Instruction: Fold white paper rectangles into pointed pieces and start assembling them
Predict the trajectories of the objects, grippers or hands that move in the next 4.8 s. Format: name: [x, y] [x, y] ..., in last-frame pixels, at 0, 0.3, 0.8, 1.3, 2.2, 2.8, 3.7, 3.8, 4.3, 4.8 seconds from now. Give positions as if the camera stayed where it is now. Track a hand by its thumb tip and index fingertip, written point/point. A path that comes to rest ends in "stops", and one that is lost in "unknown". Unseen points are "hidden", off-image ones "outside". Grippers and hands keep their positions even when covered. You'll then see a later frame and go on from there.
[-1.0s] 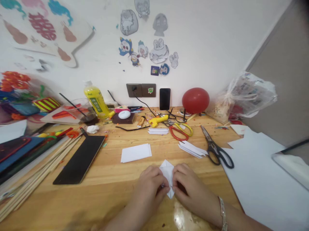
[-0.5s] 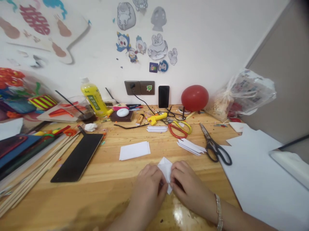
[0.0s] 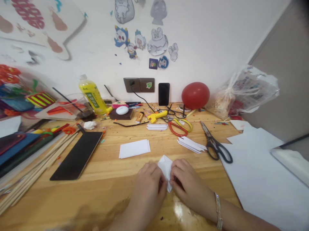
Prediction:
folded white paper piece: [166, 172] [166, 172] [166, 171] [165, 172] [165, 172] [165, 171] [166, 172] [166, 172] [165, 178] [163, 172]
left hand: [162, 180]/[165, 185] [165, 180]/[164, 185] [164, 181]/[164, 184] [163, 180]/[159, 179] [165, 177]/[158, 173] [163, 182]/[162, 184] [168, 201]/[171, 199] [170, 202]/[172, 196] [157, 181]/[161, 181] [156, 174]/[155, 178]
right hand: [174, 179]/[173, 185] [174, 180]/[174, 185] [173, 187]/[170, 183] [172, 187]/[168, 180] [173, 180]/[175, 182] [175, 178]/[174, 182] [179, 169]/[178, 170] [178, 167]/[180, 167] [176, 170]/[174, 173] [171, 179]/[174, 180]

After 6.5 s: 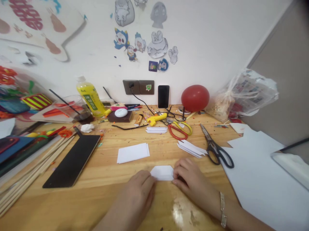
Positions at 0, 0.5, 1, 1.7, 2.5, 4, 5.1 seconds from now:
folded white paper piece: [163, 173] [162, 175] [162, 174] [163, 173] [161, 174] [167, 200] [163, 178]
left hand: [151, 185]/[157, 189] [151, 180]/[153, 188] [151, 178]/[153, 183] [158, 184]/[166, 179] [142, 191]/[156, 182] [164, 215]/[168, 188] [140, 174]/[145, 166]
right hand: [175, 178]/[175, 181] [173, 179]/[175, 183] [173, 175]/[175, 180] [171, 175]/[168, 180] [177, 178]/[170, 183] [171, 186]/[164, 183] [175, 178]/[171, 179]

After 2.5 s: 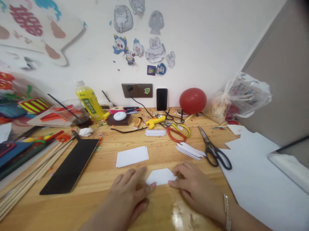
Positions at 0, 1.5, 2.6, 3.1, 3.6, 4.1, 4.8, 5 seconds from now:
folded white paper piece: [161, 177] [166, 204] [162, 181] stops
left hand: [141, 196]/[156, 186] [164, 220]/[168, 192] [139, 178]/[145, 170] [90, 155]/[72, 151] [88, 158]/[78, 153] [88, 159]/[79, 157] [73, 159]/[74, 152] [80, 154]/[79, 145]
right hand: [177, 181]/[169, 186] [171, 190]/[164, 186] [175, 182]/[170, 183] [176, 183]/[170, 187] stops

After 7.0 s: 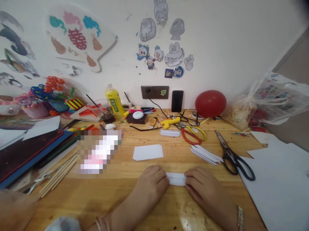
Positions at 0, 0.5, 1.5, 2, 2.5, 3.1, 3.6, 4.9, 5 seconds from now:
left hand: [169, 181]/[167, 187] [167, 181]/[165, 190] [169, 184]/[169, 193] [167, 180]/[169, 186] [164, 176]/[166, 185] [164, 178]/[165, 184] [163, 178]/[163, 183] [164, 192]/[173, 184] [164, 192]/[173, 184]
right hand: [188, 181]/[186, 187] [190, 182]/[188, 187] [187, 183]/[185, 191] [187, 181]/[186, 186] [187, 182]/[187, 183] [188, 180]/[188, 183] [187, 181]/[177, 180] [184, 184]/[175, 177] [183, 184]/[174, 177]

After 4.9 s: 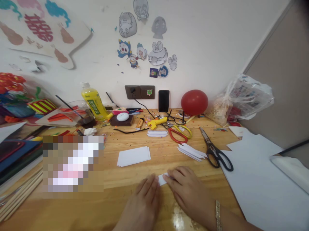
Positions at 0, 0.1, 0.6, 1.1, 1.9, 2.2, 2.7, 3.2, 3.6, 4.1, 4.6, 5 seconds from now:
left hand: [152, 197]/[161, 187] [152, 197]/[161, 187] [158, 201]/[161, 194] [148, 186]/[152, 190] [149, 184]/[152, 189] [150, 186]/[152, 191] [152, 185]/[155, 193] [151, 183]/[153, 186] [158, 190]/[162, 188] [149, 194]/[159, 190] [152, 193]/[161, 192] [155, 187]/[158, 193]
right hand: [171, 185]/[162, 180] [171, 185]/[162, 180] [172, 184]/[163, 180] [173, 184]/[164, 182] [171, 185]/[162, 180] [173, 187]/[161, 180] [172, 183]/[168, 186] [170, 180]/[166, 180] [165, 184]/[163, 184] [178, 192]/[168, 186] [175, 186]/[171, 187] [171, 178]/[169, 184]

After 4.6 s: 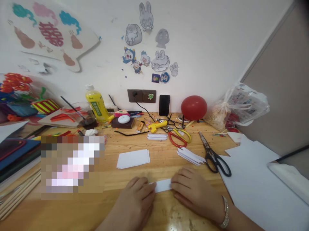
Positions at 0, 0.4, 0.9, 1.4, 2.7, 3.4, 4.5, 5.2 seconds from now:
folded white paper piece: [163, 185] [162, 187] [165, 193] [165, 193] [169, 202] [168, 205] [169, 198] [164, 197]
left hand: [151, 196]/[160, 195] [154, 191]/[157, 197] [155, 192]/[158, 199] [155, 196]/[165, 194] [176, 207]/[169, 221] [178, 208]/[169, 222] [165, 195]/[166, 213] [165, 198]/[164, 209]
right hand: [174, 190]/[170, 191] [170, 182]/[168, 188] [171, 194]/[170, 192] [167, 195]/[163, 193] [169, 200]/[167, 182] [169, 207]/[165, 183] [171, 198]/[169, 184] [170, 203]/[168, 202]

